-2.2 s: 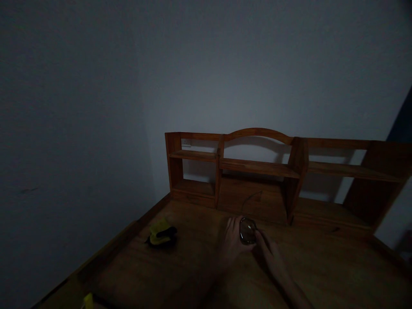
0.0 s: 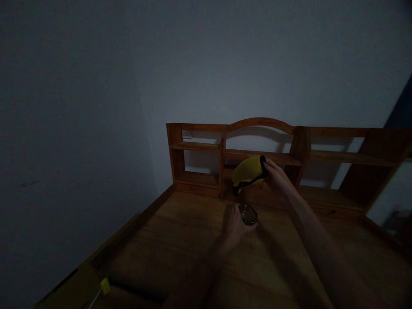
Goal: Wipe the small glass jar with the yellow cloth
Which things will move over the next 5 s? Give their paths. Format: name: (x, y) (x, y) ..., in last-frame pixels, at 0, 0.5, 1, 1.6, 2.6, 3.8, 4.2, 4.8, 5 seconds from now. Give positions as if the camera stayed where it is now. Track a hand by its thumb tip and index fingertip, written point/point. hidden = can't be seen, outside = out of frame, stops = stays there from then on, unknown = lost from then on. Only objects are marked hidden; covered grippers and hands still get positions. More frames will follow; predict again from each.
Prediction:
small glass jar: (248, 215) (250, 213) (274, 245) (261, 224) (242, 210) (254, 222) (259, 228) stops
yellow cloth with black edging: (249, 173) (271, 211) (263, 212) (263, 211) (276, 213) hidden (266, 222) (265, 223) (267, 226)
left hand: (257, 226)/(243, 207) (258, 224)/(246, 205) (283, 271)/(275, 223) (268, 241)/(255, 212) (253, 215)/(238, 202) (260, 236)/(255, 210) (265, 240)/(262, 213) stops
right hand: (264, 162)/(259, 163) (277, 206)/(274, 206) (265, 220)/(265, 212) (267, 211)/(266, 212) (294, 208)/(289, 200) unknown

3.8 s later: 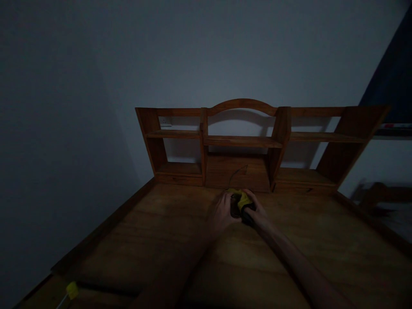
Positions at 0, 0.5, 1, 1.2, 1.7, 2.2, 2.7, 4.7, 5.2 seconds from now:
small glass jar: (236, 206) (241, 211) (240, 211) (240, 210) (241, 210) (241, 210) (238, 205) (254, 206) (260, 208)
yellow cloth with black edging: hidden (247, 205) (246, 206) (248, 208) (248, 207) (248, 205) (247, 212) (250, 213) (258, 215)
left hand: (241, 219)/(236, 195) (246, 222)/(243, 197) (246, 224)/(244, 197) (246, 223)/(244, 197) (249, 225)/(243, 198) (251, 225)/(243, 197) (246, 220)/(239, 194) unknown

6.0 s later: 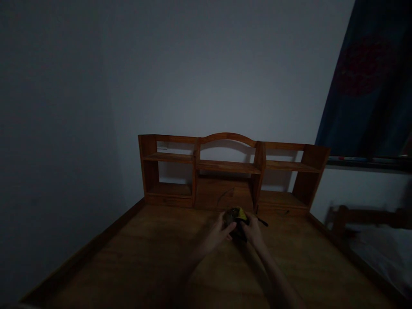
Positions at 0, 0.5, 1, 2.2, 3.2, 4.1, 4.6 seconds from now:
small glass jar: (230, 220) (222, 220) (221, 218) (218, 224) (219, 220) (222, 227) (217, 221)
yellow cloth with black edging: (241, 221) (235, 219) hidden (229, 229) stops
left hand: (234, 223)/(228, 213) (225, 224)/(221, 214) (215, 216)/(216, 212) (213, 217)/(216, 213) (227, 230)/(215, 209) (223, 237)/(224, 215) (225, 230)/(215, 209)

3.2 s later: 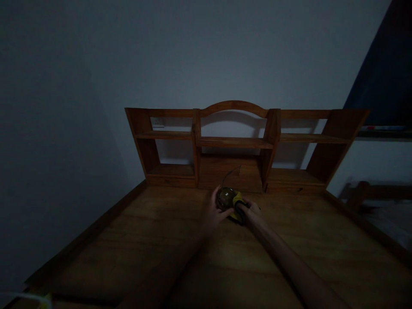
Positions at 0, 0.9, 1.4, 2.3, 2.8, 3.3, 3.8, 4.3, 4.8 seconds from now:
small glass jar: (225, 199) (228, 206) (222, 200) (226, 205) (227, 207) (226, 204) (229, 210) (229, 210) (227, 207)
left hand: (234, 210)/(220, 188) (230, 216)/(230, 194) (232, 210)/(220, 188) (233, 218)/(225, 193) (234, 219)/(226, 194) (235, 218)/(224, 192) (240, 225)/(230, 198) (239, 224)/(230, 198) (237, 219)/(228, 196)

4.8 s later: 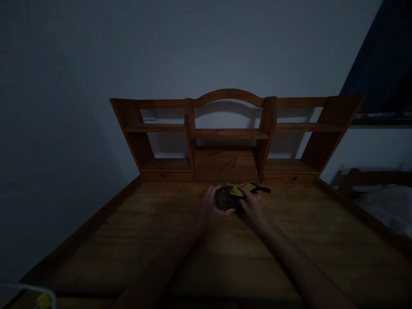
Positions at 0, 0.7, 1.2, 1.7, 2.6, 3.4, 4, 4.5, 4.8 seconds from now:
small glass jar: (223, 198) (227, 203) (226, 201) (226, 199) (226, 202) (224, 198) (212, 189) (202, 177) (224, 196)
yellow cloth with black edging: (238, 193) (234, 194) (234, 191) (234, 188) (228, 187) (230, 187) (242, 192) (199, 212) (217, 218)
left hand: (233, 210)/(224, 188) (236, 219)/(228, 192) (235, 214)/(226, 188) (236, 211)/(225, 187) (236, 214)/(227, 189) (234, 210)/(224, 187) (222, 195)/(209, 181) (214, 197)/(198, 159) (233, 216)/(226, 183)

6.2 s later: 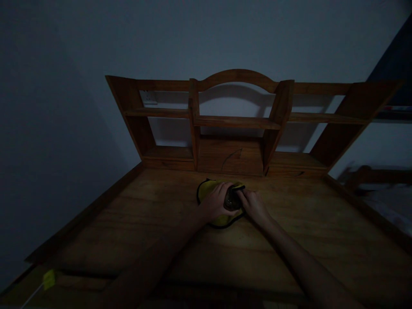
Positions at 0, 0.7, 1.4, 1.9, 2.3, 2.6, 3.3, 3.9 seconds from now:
left hand: (239, 212)/(235, 185) (237, 210)/(234, 183) (239, 213)/(236, 184) (240, 212)/(235, 184) (239, 212)/(235, 184) (238, 210)/(232, 182) (238, 210)/(230, 181) (237, 210)/(228, 180)
right hand: (237, 193)/(235, 197) (234, 197)/(232, 187) (238, 193)/(233, 189) (240, 192)/(234, 191) (240, 193)/(234, 189) (239, 189)/(235, 185) unknown

